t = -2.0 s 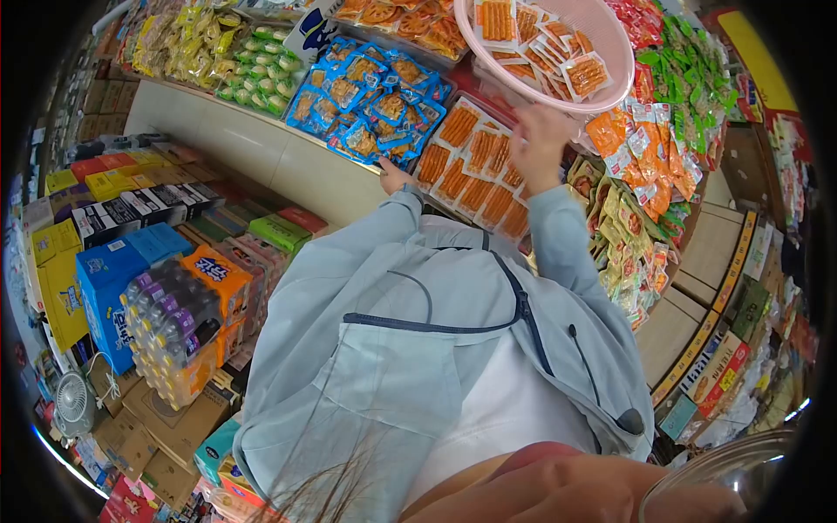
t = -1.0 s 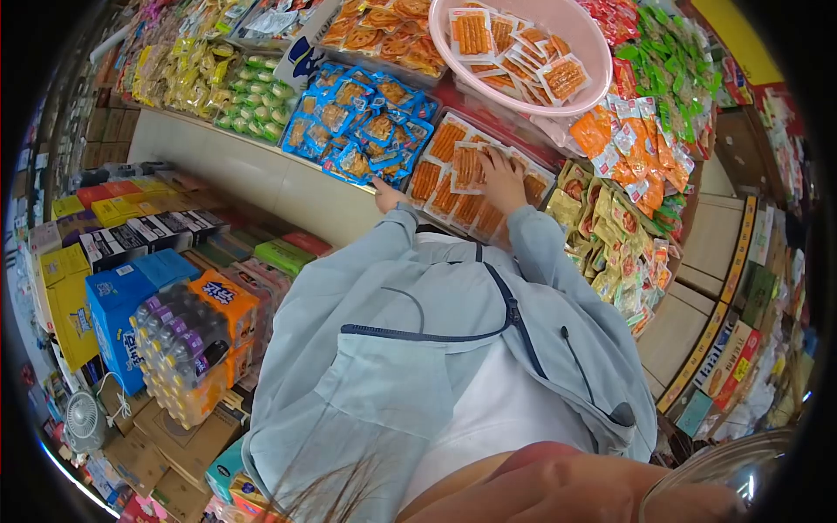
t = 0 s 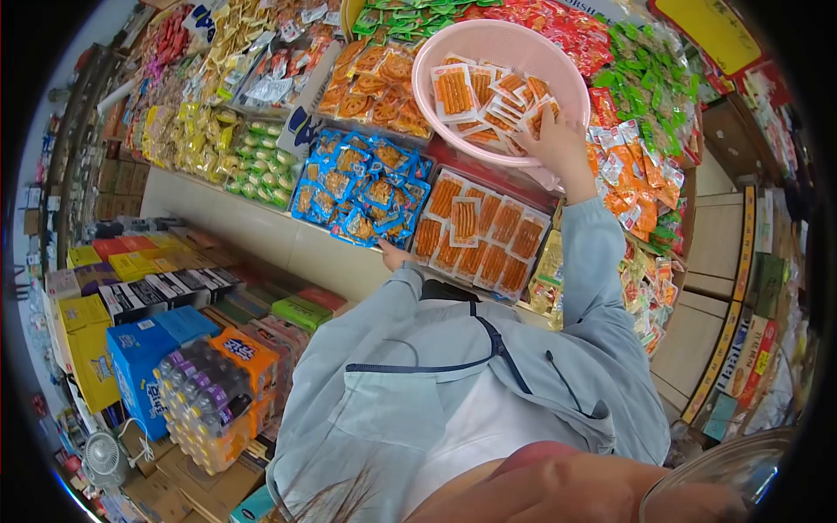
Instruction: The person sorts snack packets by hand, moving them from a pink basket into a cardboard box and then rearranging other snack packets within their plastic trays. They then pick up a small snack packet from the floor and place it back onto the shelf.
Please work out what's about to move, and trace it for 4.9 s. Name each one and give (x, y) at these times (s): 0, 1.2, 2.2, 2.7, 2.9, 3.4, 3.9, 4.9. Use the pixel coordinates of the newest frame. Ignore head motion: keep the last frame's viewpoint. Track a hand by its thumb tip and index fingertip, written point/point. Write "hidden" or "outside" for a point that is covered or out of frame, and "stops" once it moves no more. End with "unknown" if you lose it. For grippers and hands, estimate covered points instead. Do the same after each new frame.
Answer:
clear packet of orange sticks: (538, 119) (554, 109) stops
clear packet of orange sticks: (464, 221) (466, 232) (452, 212) (446, 203) (432, 209) (509, 97) stops
left hand: (377, 237)/(395, 247) (377, 237)/(395, 245) (398, 241)/(417, 231) (399, 242)/(414, 231) (401, 241)/(417, 231) (390, 237)/(402, 230) (396, 241)/(406, 234) (397, 243)/(406, 240)
right hand: (530, 132)/(545, 104) (472, 249)/(461, 215) (478, 201)/(471, 182) (447, 226)/(441, 191) (439, 235)/(426, 190) (492, 140)/(494, 115) (446, 220)/(449, 189) (429, 263)/(423, 226)

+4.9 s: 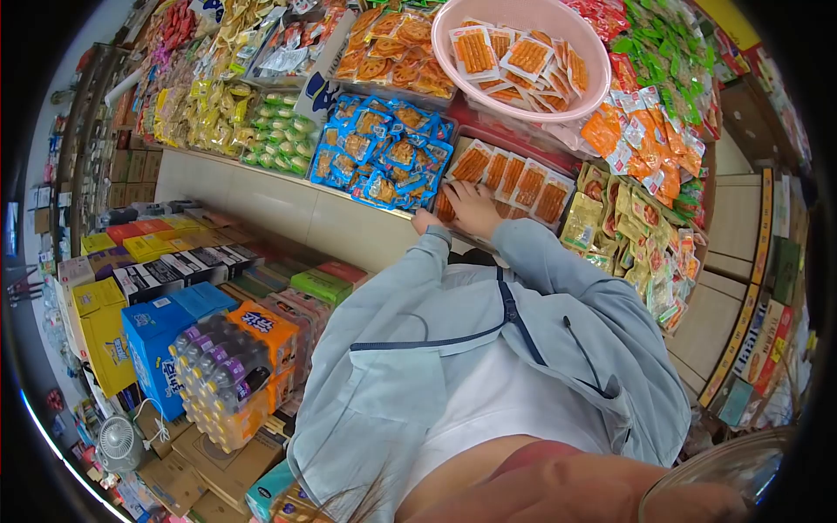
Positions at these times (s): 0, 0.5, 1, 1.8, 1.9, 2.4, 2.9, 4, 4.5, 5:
clear packet of orange sticks: (446, 204) (471, 165) (527, 74) (530, 79) (530, 79) (530, 79) hidden hidden hidden hidden
clear packet of orange sticks: hidden (472, 212) (472, 212) (466, 217) (467, 216) (459, 193) (530, 87) stops
clear packet of orange sticks: (471, 163) (471, 163) (471, 163) (471, 163) (471, 163) (471, 163) (471, 163) (464, 166) (506, 81) (555, 87)
right hand: (453, 224)/(447, 187) (467, 182)/(475, 138) (523, 79)/(533, 56) (473, 228)/(469, 199) (473, 226)/(467, 199) (462, 207)/(457, 176) (523, 95)/(543, 68) (461, 186)/(464, 152) (494, 106)/(520, 61) (526, 120)/(539, 94)

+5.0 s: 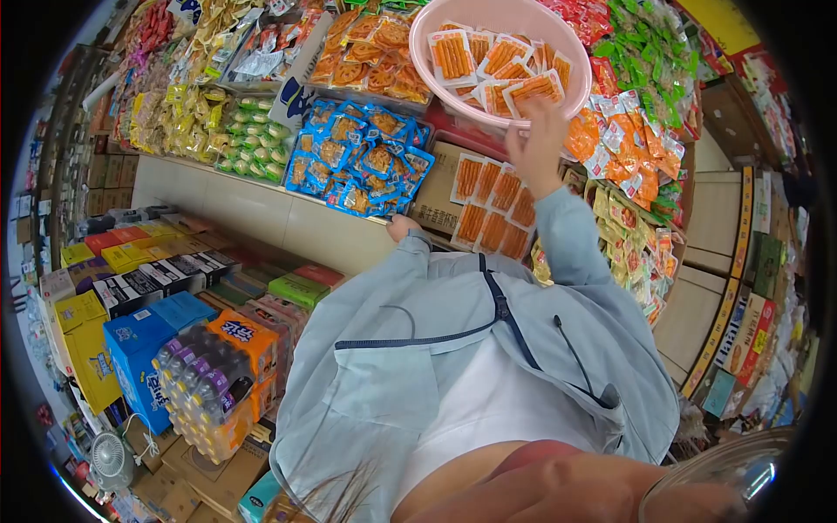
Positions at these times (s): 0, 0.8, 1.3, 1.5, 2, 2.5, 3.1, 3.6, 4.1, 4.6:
clear packet of orange sticks: (467, 178) (469, 180) (542, 85) (542, 90) (543, 90) (543, 90) hidden hidden hidden hidden
clear packet of orange sticks: (487, 183) (487, 183) (487, 183) (487, 183) (507, 190) (491, 181) (544, 89) (540, 85) (540, 85) hidden
clear packet of orange sticks: (526, 206) (526, 206) (526, 206) (526, 206) (526, 206) (526, 206) (526, 206) (531, 199) (529, 201) (555, 85)
right hand: (504, 128)/(518, 102) (466, 202)/(468, 160) (531, 92)/(559, 67) (536, 98)/(560, 79) (502, 206)/(510, 173) (491, 205)/(498, 170) (539, 114)/(560, 96) (518, 202)/(524, 181) (519, 207)/(526, 192) (544, 98)/(581, 75)

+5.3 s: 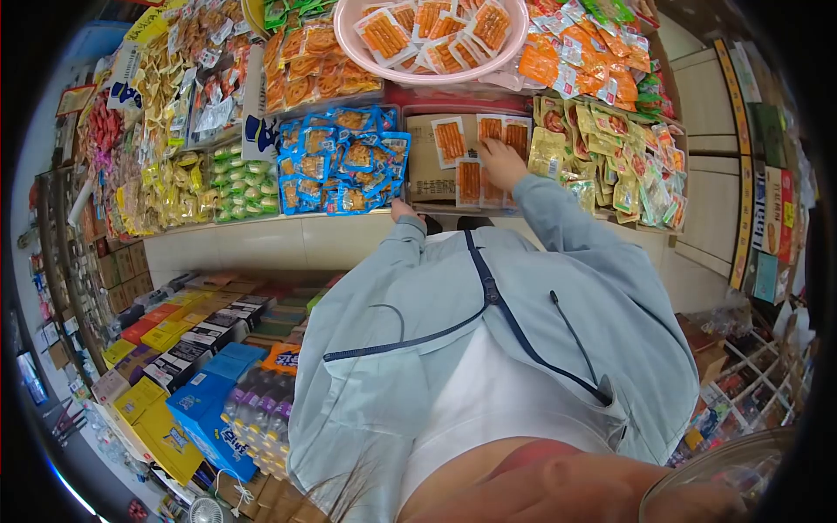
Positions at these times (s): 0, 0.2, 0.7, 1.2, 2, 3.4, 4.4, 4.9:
clear packet of orange sticks: (468, 182) (468, 182) (423, 134) (411, 8) (424, 14) stops
clear packet of orange sticks: (449, 141) (449, 141) (449, 141) (449, 141) (441, 151) (476, 29) stops
gold foil snack packet: hidden hidden hidden hidden hidden (542, 152) (542, 152) (532, 134)
left hand: (393, 198)/(401, 193) (394, 197)/(403, 191) (397, 195)/(404, 194) (399, 196)/(405, 195) (401, 195)/(414, 196) (402, 195)/(416, 198) (410, 196)/(413, 202) (511, 136)/(506, 137)
right hand: (487, 166)/(476, 142) (462, 160)/(449, 125) (437, 152)/(421, 113) (410, 26)/outside (446, 157)/(426, 134) (486, 169)/(503, 144) (507, 183)/(509, 163) (507, 176)/(519, 154)

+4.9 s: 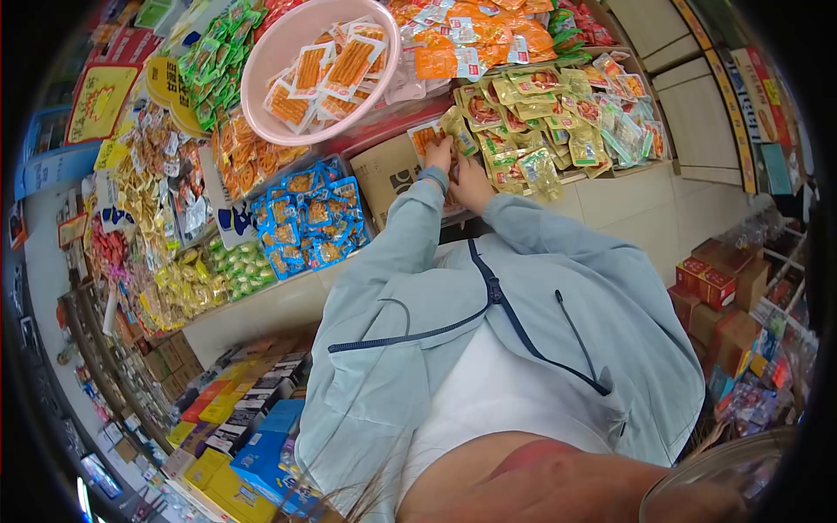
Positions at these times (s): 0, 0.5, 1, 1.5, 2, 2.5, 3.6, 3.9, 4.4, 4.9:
gold foil snack packet: (458, 131) (471, 159) (546, 100) stops
clear packet of orange sticks: (446, 190) (446, 190) (446, 190) (445, 191) (413, 205) (344, 112) hidden hidden hidden hidden
clear packet of orange sticks: (457, 185) (457, 185) (457, 185) (457, 185) (457, 185) (457, 185) (448, 186) (440, 192) (425, 203) (418, 217)
left hand: (448, 138)/(446, 139) (463, 165)/(466, 155) (447, 213)/(443, 186) (445, 208)/(440, 175) (420, 222)/(403, 187) (365, 131)/(314, 98) (368, 129)/(368, 107) (424, 205)/(428, 181) (432, 219)/(416, 170) (426, 232)/(419, 191)
right hand: (453, 180)/(456, 154) (473, 164)/(476, 145) (543, 106)/(552, 88) (491, 145)/(488, 121) (463, 194)/(456, 175) (484, 209)/(473, 189) (455, 193)/(448, 173) (449, 189)/(447, 170) (431, 218)/(420, 182) (426, 229)/(417, 204)

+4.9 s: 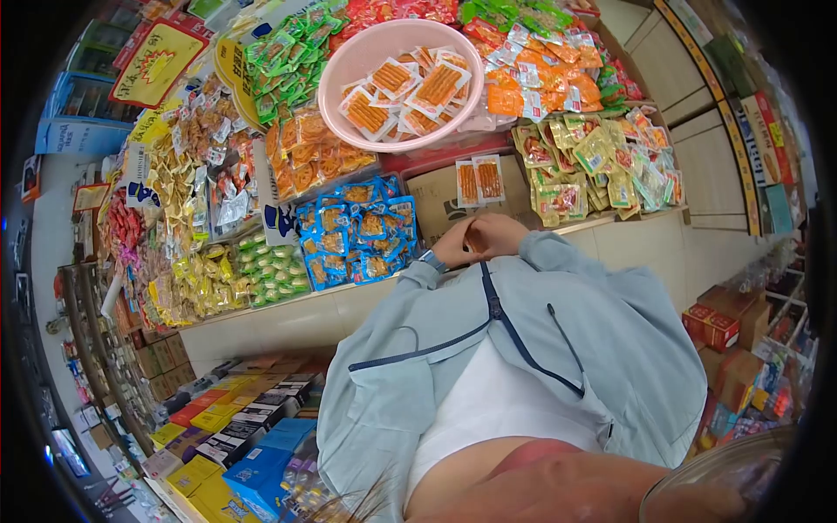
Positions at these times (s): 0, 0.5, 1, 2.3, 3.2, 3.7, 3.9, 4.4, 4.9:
clear packet of orange sticks: (475, 241) (413, 116) (397, 94) (397, 89) hidden hidden hidden hidden hidden
clear packet of orange sticks: (489, 179) (489, 179) (489, 179) (392, 117) (385, 84) (385, 84) hidden hidden hidden
clear packet of orange sticks: (467, 182) (467, 182) (467, 182) (465, 191) (476, 213) (459, 211) (400, 117) (438, 119) hidden
left hand: (480, 256)/(476, 217) (425, 138)/(397, 97) (411, 114)/(396, 84) (409, 138)/(371, 98) (471, 230)/(476, 192) (460, 234)/(455, 188) (418, 142)/(387, 98) (519, 200)/(530, 178) (525, 261)/(521, 258)
right hand: (480, 254)/(474, 229) (489, 231)/(482, 218) (496, 229)/(489, 206) (479, 215)/(470, 189) (477, 233)/(481, 201) (475, 244)/(483, 212) (488, 268)/(490, 251) (508, 293)/(507, 293) (544, 302)/(542, 300)

